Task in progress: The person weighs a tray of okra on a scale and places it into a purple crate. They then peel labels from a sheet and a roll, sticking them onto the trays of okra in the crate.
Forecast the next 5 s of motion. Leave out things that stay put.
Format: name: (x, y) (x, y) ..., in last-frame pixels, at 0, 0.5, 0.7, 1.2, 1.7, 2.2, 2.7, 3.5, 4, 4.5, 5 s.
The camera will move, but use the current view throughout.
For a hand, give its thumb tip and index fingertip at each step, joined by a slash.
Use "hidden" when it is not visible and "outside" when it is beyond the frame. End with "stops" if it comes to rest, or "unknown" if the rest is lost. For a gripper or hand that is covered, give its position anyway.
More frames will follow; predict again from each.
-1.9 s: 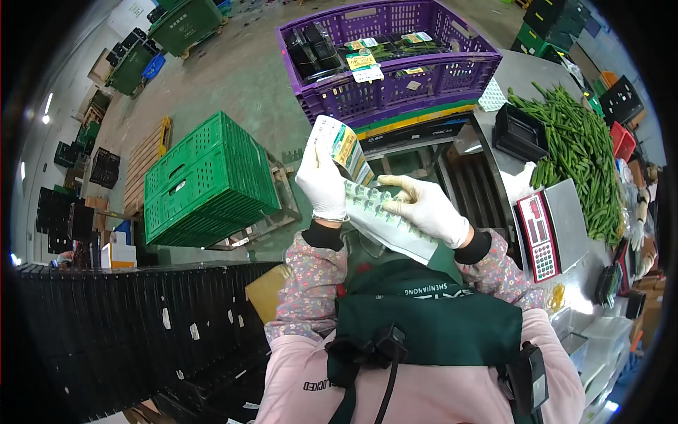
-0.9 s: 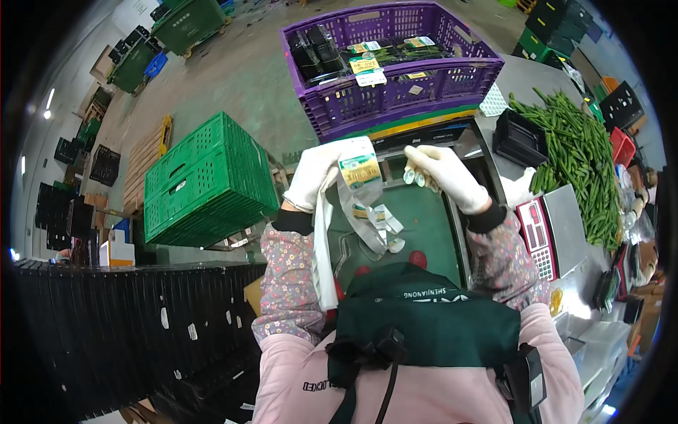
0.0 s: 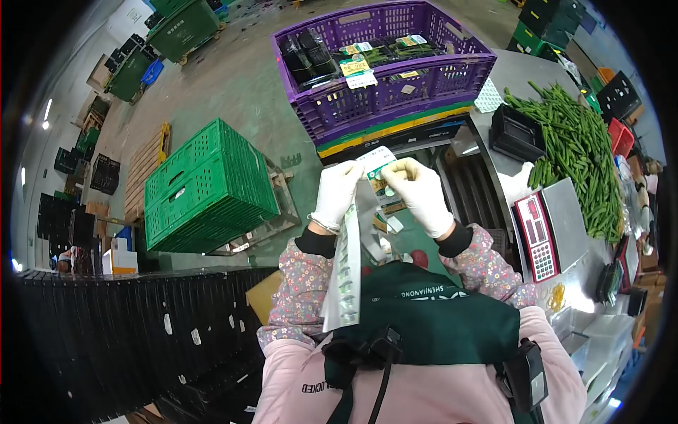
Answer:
strip of yellow and green product labels: (377, 170) (386, 182) (393, 169) (388, 205) (370, 182) (386, 174) (379, 179) (365, 174) (356, 185) (378, 193) (379, 190)
white sheet of small green stickers: (344, 267) (328, 273) (331, 278) (337, 270) (387, 261) (343, 281) (367, 275) (307, 261) (286, 260) (327, 289) (341, 289)
left hand: (362, 165)/(367, 174) (361, 170)/(370, 177) (374, 188)/(380, 195) (374, 183)/(379, 187) (358, 173)/(360, 179) (366, 181)/(372, 184) (366, 176)/(371, 184) (346, 167)/(363, 161) (337, 156)/(356, 160) (364, 187)/(369, 193) (366, 179)/(379, 191)
right hand: (385, 175)/(387, 174) (395, 158)/(400, 173) (410, 132)/(407, 148) (389, 180)/(389, 173) (376, 195)/(379, 186) (389, 164)/(388, 163) (397, 172)/(399, 157) (382, 183)/(382, 176) (374, 213)/(373, 194) (391, 166)/(391, 164) (376, 187)/(374, 166)

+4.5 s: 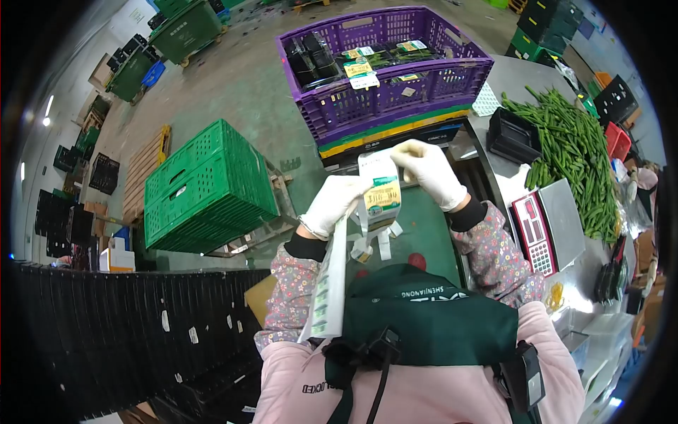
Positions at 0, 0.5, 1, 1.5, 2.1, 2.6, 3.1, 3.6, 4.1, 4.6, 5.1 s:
strip of yellow and green product labels: (380, 187) (381, 184) (348, 154) (342, 144) (355, 148) (350, 141) (355, 147) (367, 162) (363, 169) (367, 171) (382, 125)
white sheet of small green stickers: (329, 281) (344, 281) (384, 236) (375, 218) (367, 220) (359, 210) (366, 219) (348, 244) (354, 254) (350, 259) (364, 267)
left hand: (367, 181)/(372, 188) (369, 173)/(381, 186) (336, 146)/(335, 145) (326, 141)/(329, 139) (335, 143)/(343, 139) (337, 138)/(335, 134) (337, 143)/(340, 143) (346, 146)/(359, 153) (350, 158)/(363, 162) (349, 157)/(362, 167) (381, 188)/(382, 189)
right hand: (393, 160)/(393, 159) (378, 181)/(377, 161) (361, 202)/(369, 194) (353, 193)/(357, 185) (359, 178)/(361, 173) (363, 175)/(368, 174) (365, 172)/(366, 167) (377, 149)/(394, 114) (371, 156)/(375, 145) (366, 147)/(378, 132) (400, 72)/(397, 67)

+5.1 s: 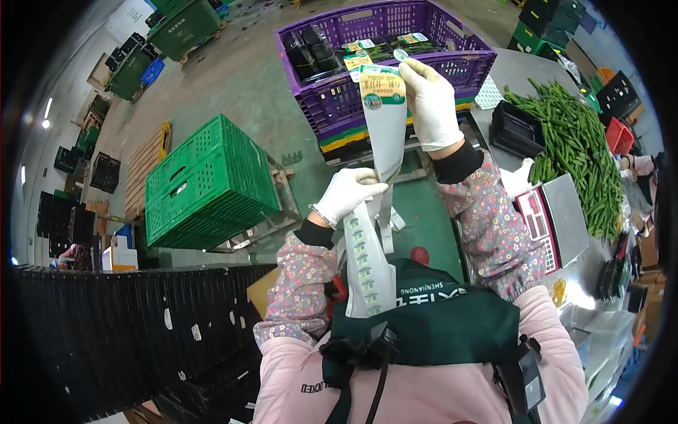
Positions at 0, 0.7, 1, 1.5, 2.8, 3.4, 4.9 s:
strip of yellow and green product labels: (383, 119) (383, 163) (382, 153) (286, 147) (287, 135) (282, 127) (378, 153)
white sheet of small green stickers: (367, 263) (370, 261) (373, 260) (352, 194) (370, 184) (366, 184) (322, 276)
left hand: (383, 182)/(384, 184) (384, 171)/(388, 155) (389, 171)/(393, 159) (288, 148)/(292, 144) (290, 145)/(296, 144) (278, 138)/(279, 135) (367, 180)/(373, 177)
right hand: (402, 64)/(398, 59) (404, 127)/(401, 133) (383, 151)/(390, 157) (400, 174)/(401, 163) (412, 167)/(413, 165) (407, 174)/(407, 164) (388, 118)/(402, 144)

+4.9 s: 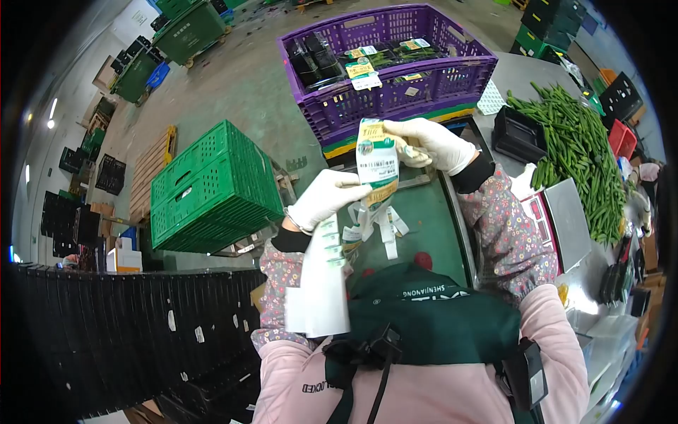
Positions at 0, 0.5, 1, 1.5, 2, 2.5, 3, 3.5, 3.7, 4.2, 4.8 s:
strip of yellow and green product labels: (377, 161) (369, 165) (375, 158) (367, 176) (372, 168) (358, 185) (362, 163) (355, 132) (360, 133) (373, 173) (364, 177)
white sheet of small green stickers: (322, 281) (359, 266) (356, 272) (351, 270) (342, 277) (355, 271) (348, 273) (384, 256) (363, 263) (344, 270) (347, 267)
left hand: (366, 187)/(373, 184) (363, 174)/(367, 168) (376, 193)/(380, 183) (355, 170)/(368, 182) (366, 177)/(375, 183) (350, 174)/(362, 179) (349, 173)/(355, 162) (374, 186)/(349, 161) (357, 186)/(356, 172) (353, 186)/(367, 185) (349, 188)/(363, 189)
right hand: (386, 127)/(400, 152) (370, 165)/(377, 170) (386, 124)/(392, 140) (367, 170)/(372, 161) (375, 142)/(377, 147) (368, 172)/(369, 158) (370, 155)/(378, 153) (362, 101)/(366, 107) (377, 94)/(373, 100) (413, 106)/(393, 106) (390, 116)/(378, 120)

